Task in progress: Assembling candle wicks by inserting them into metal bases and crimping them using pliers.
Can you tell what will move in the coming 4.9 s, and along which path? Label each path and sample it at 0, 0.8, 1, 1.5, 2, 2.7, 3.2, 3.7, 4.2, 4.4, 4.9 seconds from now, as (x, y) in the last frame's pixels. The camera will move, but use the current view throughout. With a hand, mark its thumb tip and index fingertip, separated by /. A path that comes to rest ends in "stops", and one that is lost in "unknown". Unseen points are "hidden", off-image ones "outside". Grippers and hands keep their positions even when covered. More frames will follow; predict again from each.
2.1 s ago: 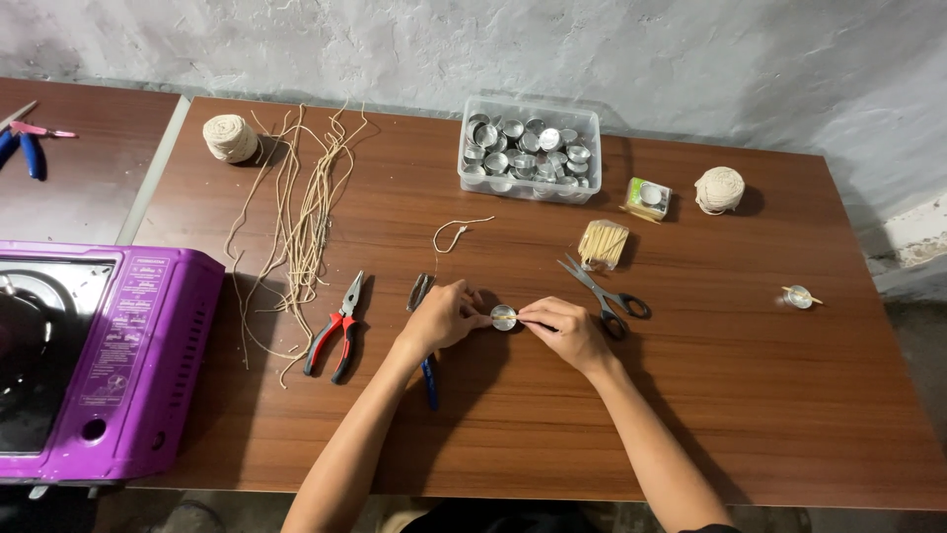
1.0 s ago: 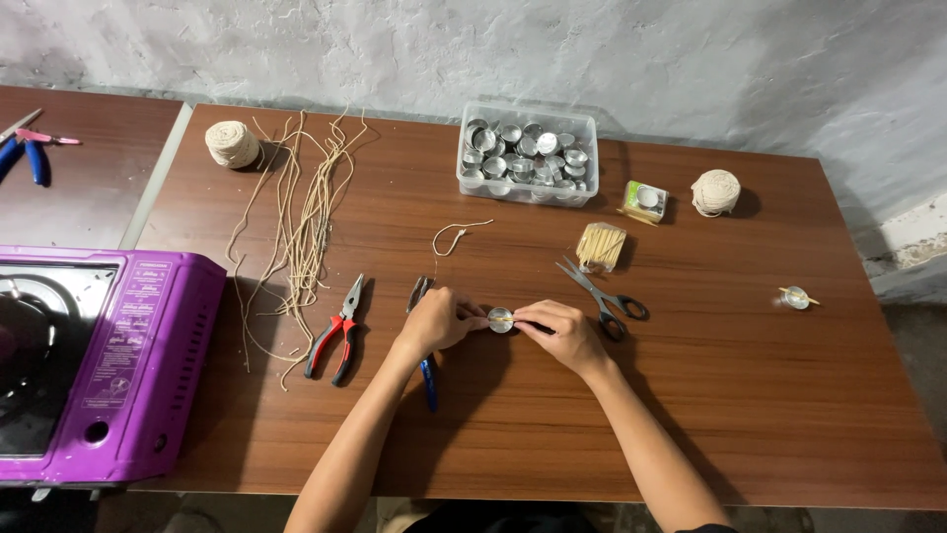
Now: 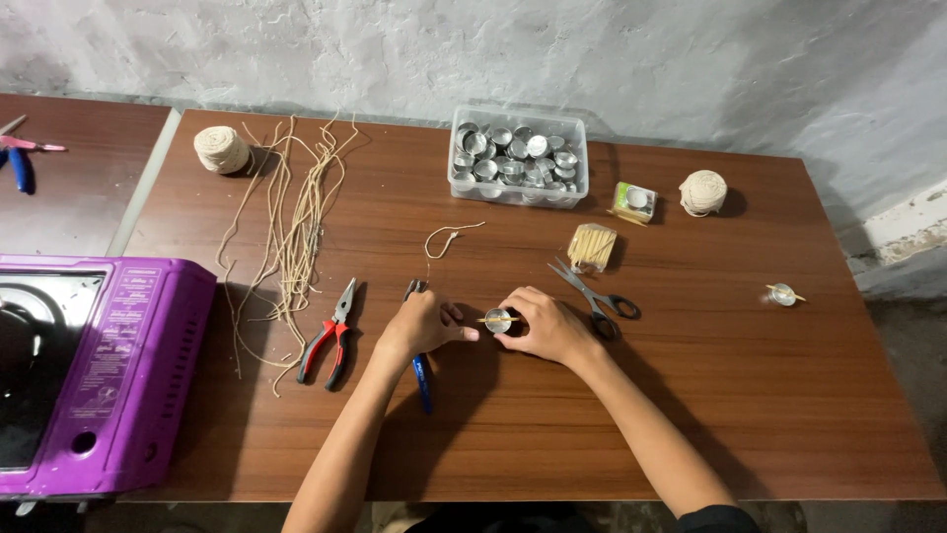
metal tealight cup with wick and toothpicks: (497, 320) (736, 289) (746, 287) (756, 289) stops
right hand: (501, 338)/(503, 312) (732, 307)/(744, 282) (746, 301)/(752, 282) (756, 302)/(760, 285) (787, 302)/(801, 271) (787, 301)/(790, 282) (780, 301)/(784, 275) (791, 275)/(811, 243) (519, 173)/(528, 150) (501, 179)/(516, 162) (524, 214)/(521, 199)

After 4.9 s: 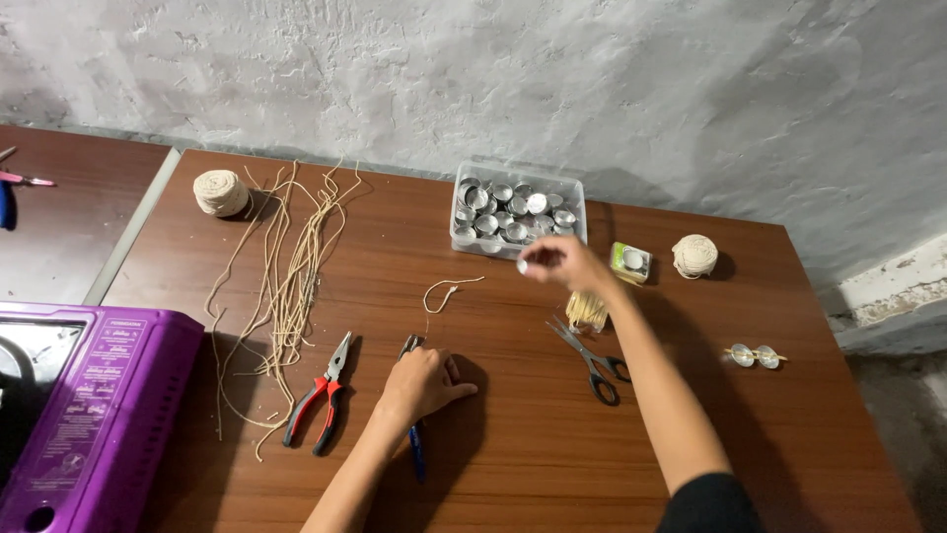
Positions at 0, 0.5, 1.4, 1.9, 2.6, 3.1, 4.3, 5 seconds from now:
empty metal tealight cup: (527, 265) (516, 364) (513, 374) stops
wooden toothpick: hidden hidden hidden hidden hidden (581, 340) (548, 383) (548, 383)
right hand: (522, 274)/(518, 257) (519, 385)/(516, 342) (579, 323)/(580, 321) (573, 321)/(580, 326) (578, 340)/(577, 339) (581, 368)/(574, 362) (575, 330)/(576, 323) (589, 338)/(586, 342)

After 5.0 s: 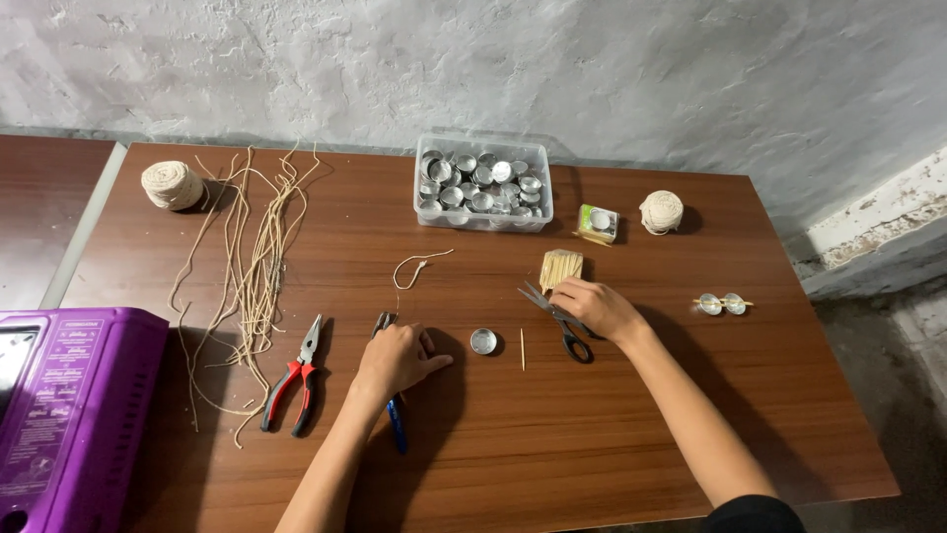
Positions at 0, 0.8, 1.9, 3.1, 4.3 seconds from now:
small coil of metal wire: (385, 321) (385, 321) (385, 321) (377, 310) (369, 303)
blue-handled wire cutters: (394, 415) (394, 415) (394, 415) (394, 415) (428, 394)
left hand: (444, 364)/(425, 355) (445, 364)/(426, 354) (446, 363)/(427, 354) (382, 316)/(375, 310) (375, 300)/(375, 306)
right hand: (559, 302)/(557, 306) (541, 359)/(534, 353) (531, 341)/(529, 340) (460, 387)/(459, 372) (432, 402)/(452, 404)

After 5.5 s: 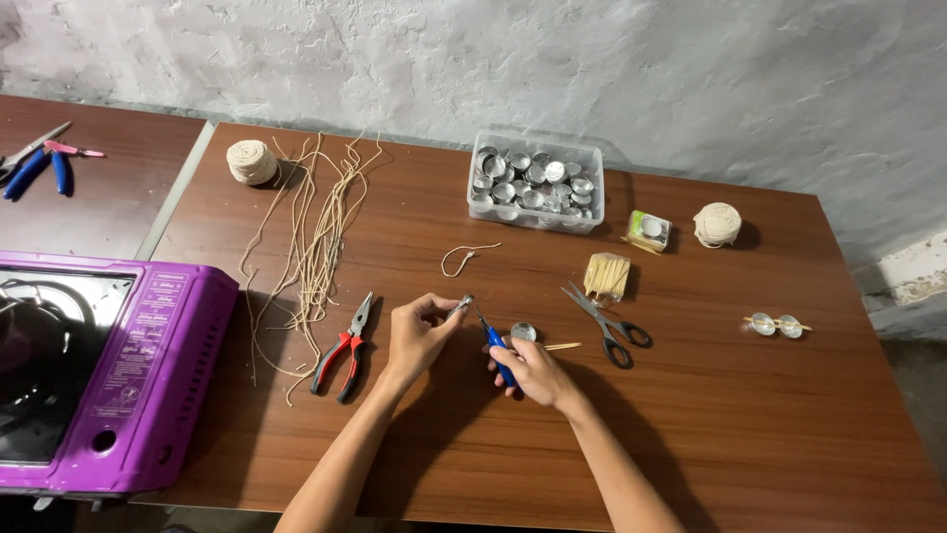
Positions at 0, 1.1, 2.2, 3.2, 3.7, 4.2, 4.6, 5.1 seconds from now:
small coil of metal wire: (460, 306) (448, 297) (428, 284) (487, 322) (471, 315) (448, 304) (447, 305) (474, 315)
blue-handled wire cutters: (497, 351) (494, 344) (497, 356) (478, 380) stops
short piece of thin wire: hidden (507, 286) hidden hidden (489, 341) (489, 347) (481, 346) hidden
left hand: (463, 316)/(462, 307) (453, 296)/(448, 295) (444, 293)/(428, 283) (499, 335)/(485, 318) (482, 313)/(474, 313) (458, 295)/(453, 303) (455, 295)/(446, 308) (487, 308)/(468, 321)
right hand: (491, 350)/(490, 364) (494, 345)/(487, 364) (491, 341)/(478, 362) (492, 346)/(497, 335) (501, 339)/(501, 337) (501, 349)/(502, 348) (490, 357)/(491, 353) (487, 338)/(494, 323)

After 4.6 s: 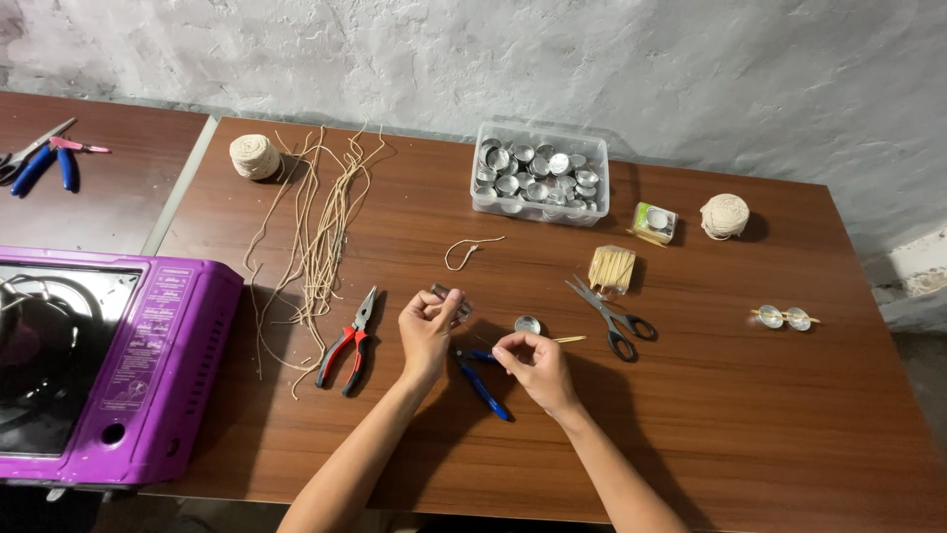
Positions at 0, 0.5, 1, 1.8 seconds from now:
small coil of metal wire: (451, 299) (478, 310) (488, 321) (486, 312)
left hand: (459, 290)/(450, 302) (492, 303)/(472, 315) (489, 310)/(485, 317) (480, 314)/(462, 324)
right hand: (495, 352)/(496, 347) (491, 332)/(498, 317) (495, 332)/(492, 329) (501, 320)/(500, 324)

